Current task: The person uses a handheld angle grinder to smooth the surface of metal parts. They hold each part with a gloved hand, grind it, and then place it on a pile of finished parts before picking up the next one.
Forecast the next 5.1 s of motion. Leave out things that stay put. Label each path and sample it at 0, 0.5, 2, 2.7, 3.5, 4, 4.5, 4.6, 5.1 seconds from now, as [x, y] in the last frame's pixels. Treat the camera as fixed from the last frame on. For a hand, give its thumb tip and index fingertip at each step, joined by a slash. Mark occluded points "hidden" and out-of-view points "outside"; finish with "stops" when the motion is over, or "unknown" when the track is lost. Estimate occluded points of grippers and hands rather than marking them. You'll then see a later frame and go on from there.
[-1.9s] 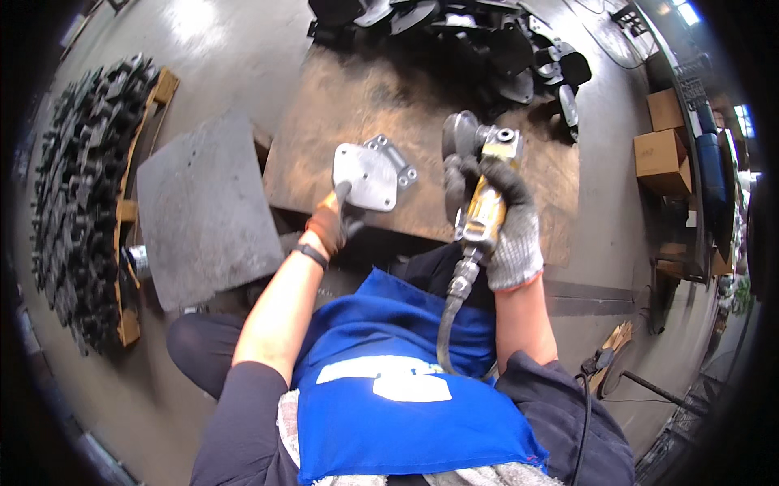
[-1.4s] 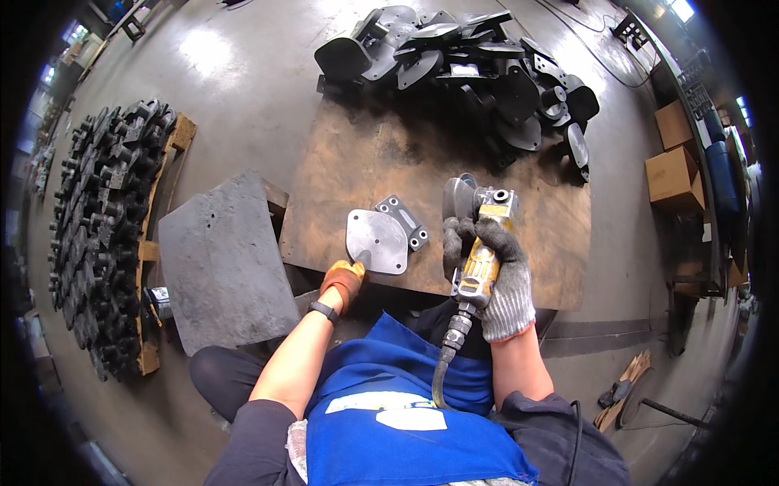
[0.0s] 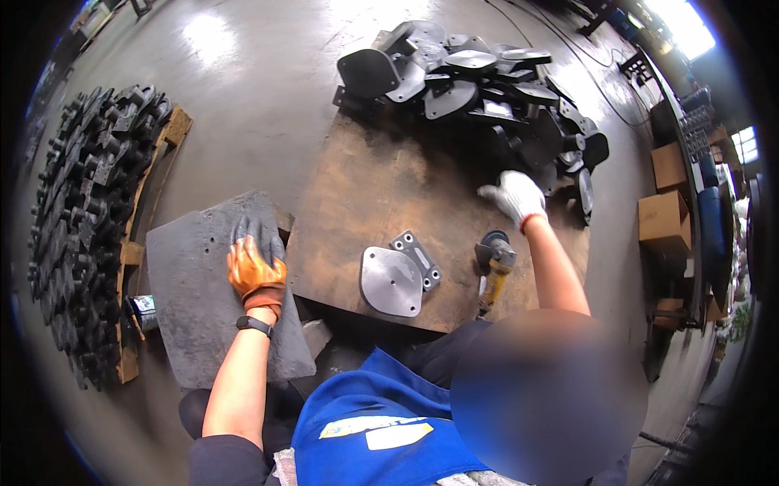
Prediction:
dark metal bracket with oval plate: [366, 77] [367, 78] [286, 249] [225, 294] [205, 313] [204, 334] [215, 338] [209, 337] [219, 330]
dark metal bracket with oval plate: hidden hidden hidden hidden [541, 181] [496, 144] [481, 151] stops
left hand: [269, 255]/[247, 234] [274, 250]/[256, 234] [248, 232]/[242, 215] [174, 284]/[202, 283] [167, 300]/[162, 303] [163, 310]/[159, 316] [168, 306]/[165, 314] [166, 308]/[169, 316] [174, 298]/[176, 307]
right hand: [479, 190]/[501, 189] [369, 71]/[396, 47] [300, 264]/[307, 223] [459, 277]/[468, 252] [537, 192]/[546, 193] [492, 140]/[502, 146] [460, 165]/[476, 166] [443, 196]/[458, 182] [480, 267]/[491, 265]

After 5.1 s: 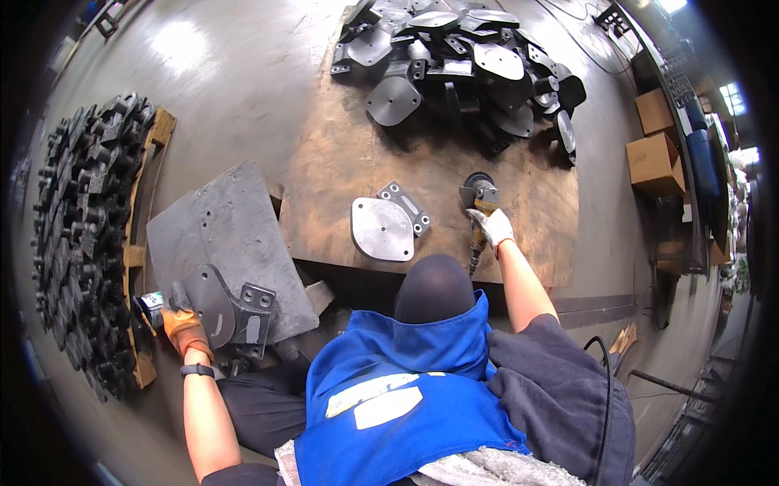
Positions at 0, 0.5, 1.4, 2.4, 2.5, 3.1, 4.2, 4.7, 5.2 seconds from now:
yellow angle grinder: [482, 209] [480, 210] [285, 344] [261, 313] [257, 316] [252, 339] [264, 326] [259, 322] [268, 339]
dark metal bracket with oval plate: [224, 310] [232, 305] [228, 277] [232, 285] [233, 285] [237, 271] [241, 271] [239, 278] [234, 275]
left hand: [177, 283]/[180, 294] [184, 284]/[180, 290] [155, 282]/[185, 271] [147, 283]/[167, 294] [148, 283]/[167, 296] [167, 280]/[174, 278] [157, 264]/[166, 275] [206, 271]/[203, 264] [175, 280]/[188, 291]
right hand: [469, 212]/[480, 211] [468, 217]/[474, 219] [309, 326]/[292, 313] [294, 336]/[288, 305] [289, 337]/[283, 307] [280, 369]/[278, 325] [295, 353]/[292, 316] [287, 340]/[293, 316] [269, 342]/[292, 338]

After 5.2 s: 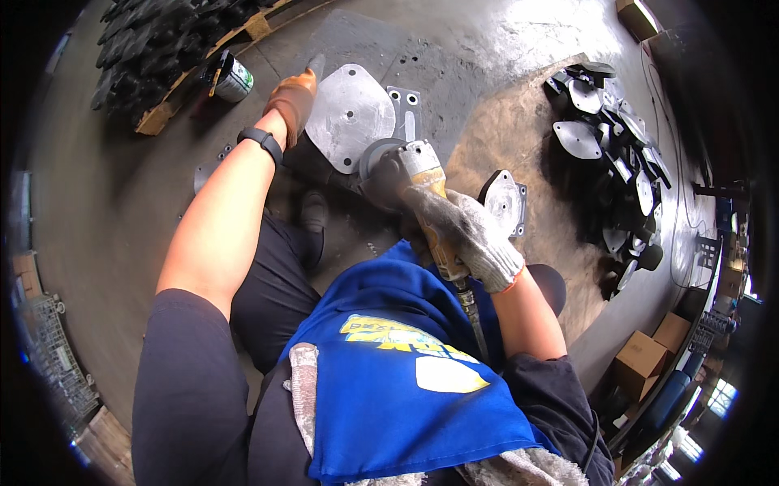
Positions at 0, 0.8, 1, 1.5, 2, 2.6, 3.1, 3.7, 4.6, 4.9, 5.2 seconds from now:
yellow angle grinder: [421, 190] [402, 195] [403, 195] [403, 207] [397, 187] [402, 183] [396, 209] [401, 188] [392, 202] [386, 200] [371, 199]
dark metal bracket with oval plate: [358, 119] [354, 134] [355, 134] [357, 137] [355, 135] [357, 135] [357, 134] [351, 136] [365, 126] stops
left hand: [312, 68]/[302, 89] [315, 78]/[303, 94] [315, 79]/[304, 96] [316, 79]/[307, 95] [312, 82]/[306, 93] [314, 82]/[307, 94] [314, 79]/[308, 96] [311, 82]/[306, 95] [322, 84]/[317, 94] [324, 85]/[332, 98] [319, 96]/[334, 99]
right hand: [414, 192]/[416, 210] [390, 214]/[400, 222] [393, 215]/[400, 225] [390, 224]/[396, 232] [380, 205]/[390, 219] [391, 198]/[393, 208] [385, 225]/[390, 234] [389, 203]/[395, 223] [381, 221]/[386, 232] [374, 220]/[376, 232] [357, 218]/[366, 233]

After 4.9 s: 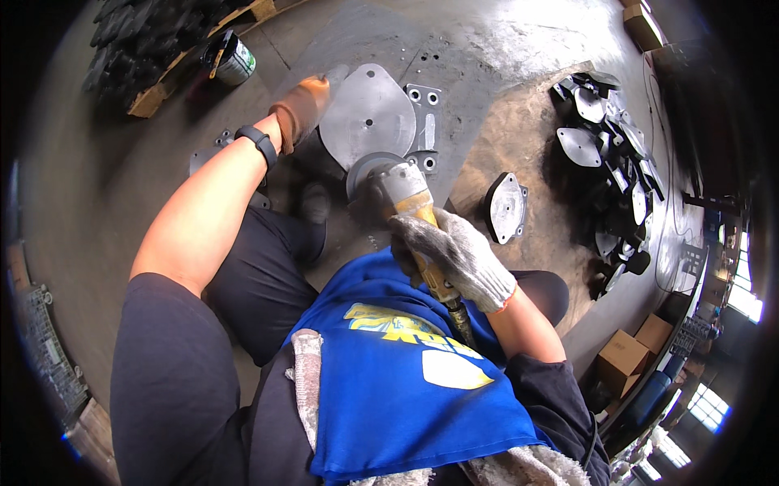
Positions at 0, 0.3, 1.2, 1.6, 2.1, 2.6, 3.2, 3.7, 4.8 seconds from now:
yellow angle grinder: [409, 203] [393, 201] [376, 185] [375, 191] [390, 209] [382, 194] [383, 200] [390, 220] [502, 210]
dark metal bracket with oval plate: [375, 123] [375, 125] [379, 120] [376, 121] [382, 125] [378, 122] [387, 124] [376, 121] [347, 118]
left hand: [333, 74]/[339, 88] [328, 86]/[342, 89] [340, 88]/[346, 87] [327, 82]/[334, 85] [344, 83]/[354, 87] [344, 87]/[350, 85] [349, 86]/[354, 83] [327, 90]/[338, 87] [321, 73]/[321, 65]
right hand: [399, 224]/[396, 234] [381, 221]/[386, 235] [361, 200]/[372, 215] [365, 208]/[367, 214] [379, 226]/[384, 234] [367, 215]/[381, 229] [370, 220]/[381, 230] [382, 236]/[384, 242] [484, 230]/[483, 220]

